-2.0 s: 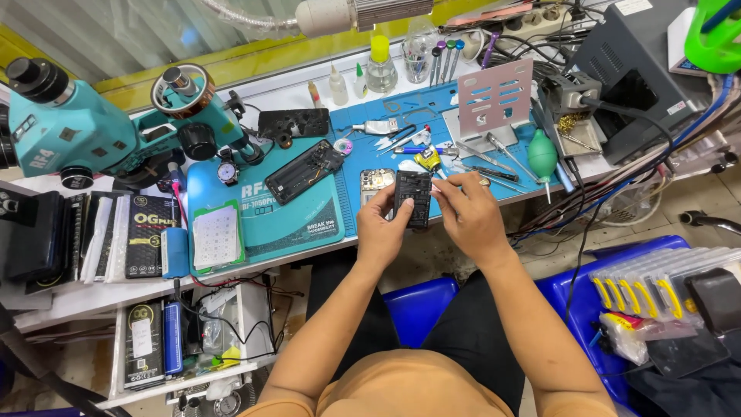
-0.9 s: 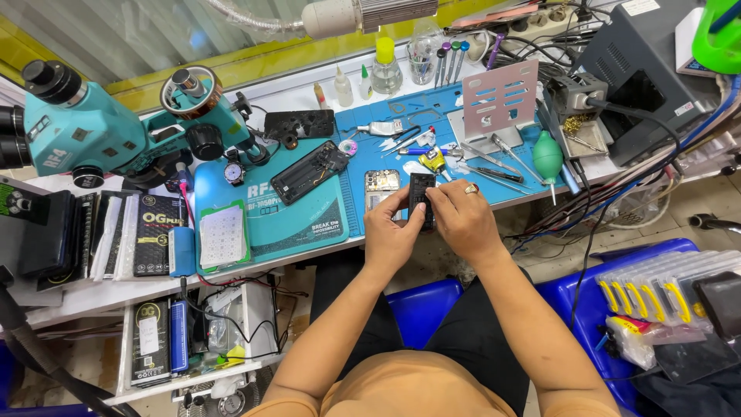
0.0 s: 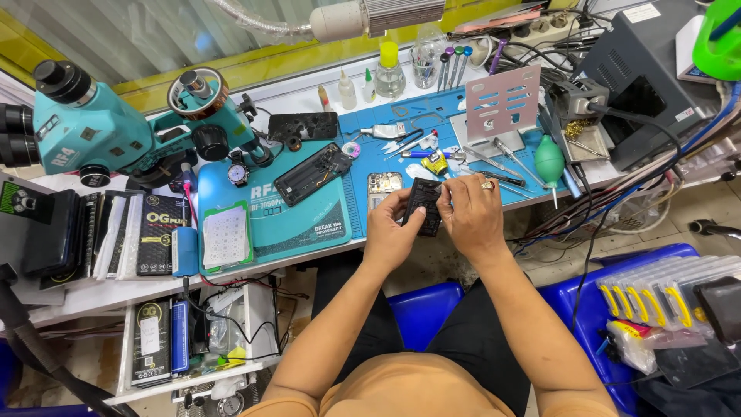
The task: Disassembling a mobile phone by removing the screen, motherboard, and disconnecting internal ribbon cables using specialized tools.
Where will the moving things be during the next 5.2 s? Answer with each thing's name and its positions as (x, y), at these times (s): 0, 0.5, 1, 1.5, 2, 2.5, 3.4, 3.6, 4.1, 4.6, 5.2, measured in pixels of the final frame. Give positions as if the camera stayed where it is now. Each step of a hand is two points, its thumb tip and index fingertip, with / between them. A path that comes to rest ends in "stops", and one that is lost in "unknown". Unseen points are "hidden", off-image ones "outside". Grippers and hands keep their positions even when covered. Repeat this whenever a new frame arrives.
black phone battery: (423, 206) (411, 211) (399, 210) (399, 201) (414, 217) (414, 219) (402, 215) (405, 211) (415, 214) (408, 213) (407, 204)
left hand: (422, 206)/(422, 190) (419, 198)/(409, 203) (402, 191)/(399, 194) (397, 192)/(392, 183) (419, 205)/(417, 194) (418, 210)/(419, 201) (409, 195)/(415, 187) (421, 197)/(417, 190) (425, 195)/(428, 184) (413, 192)/(417, 183) (417, 188)/(412, 177)
right hand: (446, 188)/(447, 186) (443, 195)/(441, 193) (466, 182)/(467, 185) (446, 232)/(436, 221) (435, 201)/(434, 193) (439, 200)/(437, 209) (456, 193)/(456, 177) (453, 188)/(456, 176) (436, 208)/(442, 191) (455, 200)/(457, 186) (457, 194)/(452, 178)

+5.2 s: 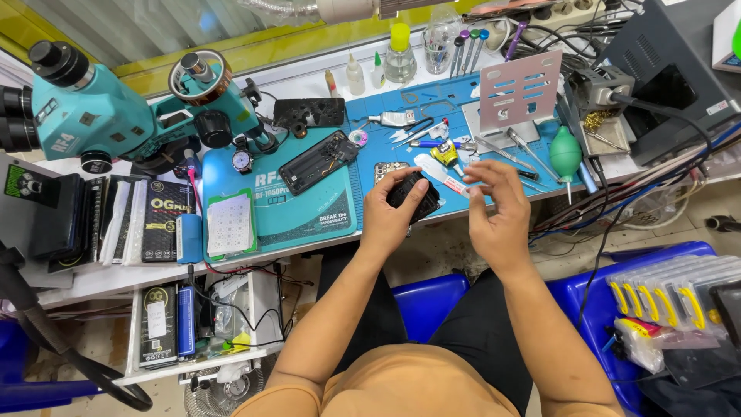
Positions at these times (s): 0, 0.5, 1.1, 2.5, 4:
black phone battery: (415, 198) (419, 201) (432, 213) (407, 199) (407, 203)
left hand: (426, 182)/(421, 169) (425, 185)/(427, 171) (434, 195)/(440, 182) (407, 184)/(411, 162) (416, 183)/(420, 175)
right hand: (468, 189)/(463, 172) (438, 200)/(439, 195) (442, 188)/(447, 209) (426, 194)/(429, 194) (436, 197)/(428, 203)

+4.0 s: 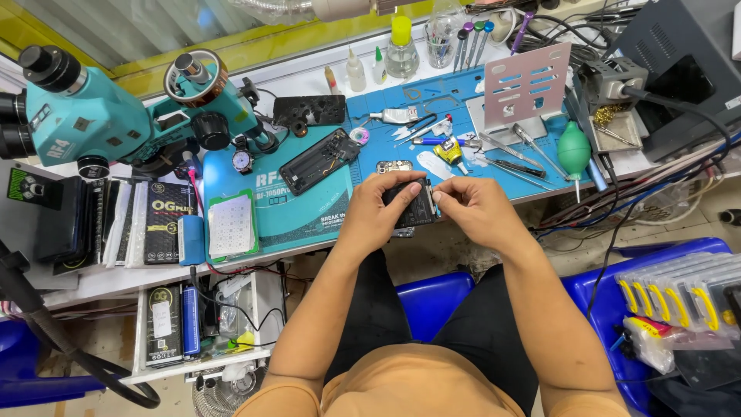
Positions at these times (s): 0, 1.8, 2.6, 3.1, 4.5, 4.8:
black phone battery: (410, 203) (422, 182) (420, 183) (422, 188) (441, 203) (434, 197)
left hand: (419, 183)/(424, 175) (409, 169)/(406, 160) (405, 169)/(398, 165) (411, 171)/(405, 164) (437, 188)/(439, 179) (425, 180)/(428, 174)

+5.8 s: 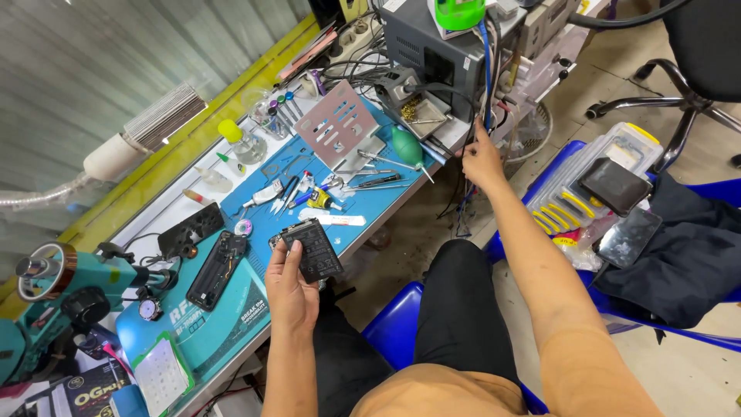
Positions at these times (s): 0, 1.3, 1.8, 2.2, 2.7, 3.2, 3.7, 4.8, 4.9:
black phone battery: (310, 251) (331, 266) (414, 294) (477, 259) (480, 259) (452, 246) (442, 238) (459, 247) (456, 239)
beige power lead with red and black clips: hidden (512, 153) (498, 157) (477, 178) (484, 199) (536, 186) (547, 208) (485, 227) (476, 229)
left hand: (297, 245)/(297, 237) (326, 256)/(328, 250) (417, 284)/(418, 285) (484, 254)/(481, 249) (481, 237)/(482, 245) (450, 226)/(457, 230) (438, 221)/(443, 224) (453, 234)/(444, 210) (460, 237)/(461, 227)
right hand: (468, 154)/(480, 121) (498, 189)/(498, 191) (487, 175)/(481, 169) (480, 182)/(462, 178) (497, 190)/(487, 186) (658, 68)/outside (645, 118)/(648, 113) (480, 229)/(480, 207) (471, 232)/(468, 217)

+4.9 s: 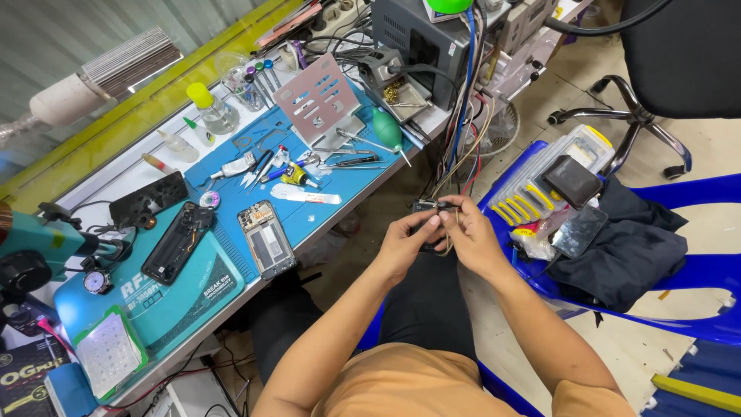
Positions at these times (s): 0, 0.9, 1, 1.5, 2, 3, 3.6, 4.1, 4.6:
black phone battery: (430, 220) (424, 220) (424, 220) (410, 218) (415, 222) stops
left hand: (433, 218)/(435, 208) (440, 226)/(435, 221) (440, 226)/(435, 221) (435, 237)/(419, 200) (410, 204)/(424, 212) (436, 227)/(434, 226) (430, 214)/(436, 221) (425, 210)/(432, 217) (433, 218)/(438, 225)
right hand: (444, 214)/(442, 200) (446, 213)/(440, 209) (446, 212)/(440, 209) (485, 192)/(470, 189) (431, 227)/(426, 203) (447, 225)/(439, 210) (454, 208)/(453, 198) (446, 214)/(447, 202) (452, 210)/(454, 208)

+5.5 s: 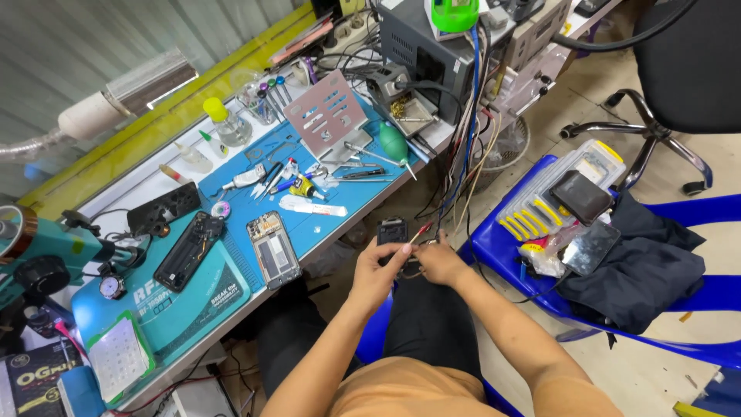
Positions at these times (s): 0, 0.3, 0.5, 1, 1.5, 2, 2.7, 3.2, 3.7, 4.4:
black phone battery: (394, 240) (351, 236) (334, 236) (310, 241) (337, 240) (358, 249) (350, 257) (349, 258) (305, 249) (335, 270)
beige power lead with red and black clips: (424, 241) (417, 278) (409, 274) (422, 233) (391, 258) (397, 249) (424, 227) (423, 228) (366, 217) (409, 225)
left hand: (409, 245)/(413, 246) (376, 246)/(375, 235) (355, 249)/(357, 235) (328, 252)/(327, 234) (355, 245)/(363, 248) (381, 264)/(383, 266) (355, 264)/(316, 215) (353, 265)/(317, 216) (307, 243)/(300, 231) (348, 266)/(334, 236)
right hand: (419, 272)/(411, 254) (381, 331)/(368, 319) (369, 349)/(370, 347) (410, 252)/(396, 242) (401, 250)/(385, 243) (375, 248)/(374, 244) (415, 226)/(417, 219) (414, 230)/(416, 221) (350, 213)/(349, 209) (392, 217)/(392, 215)

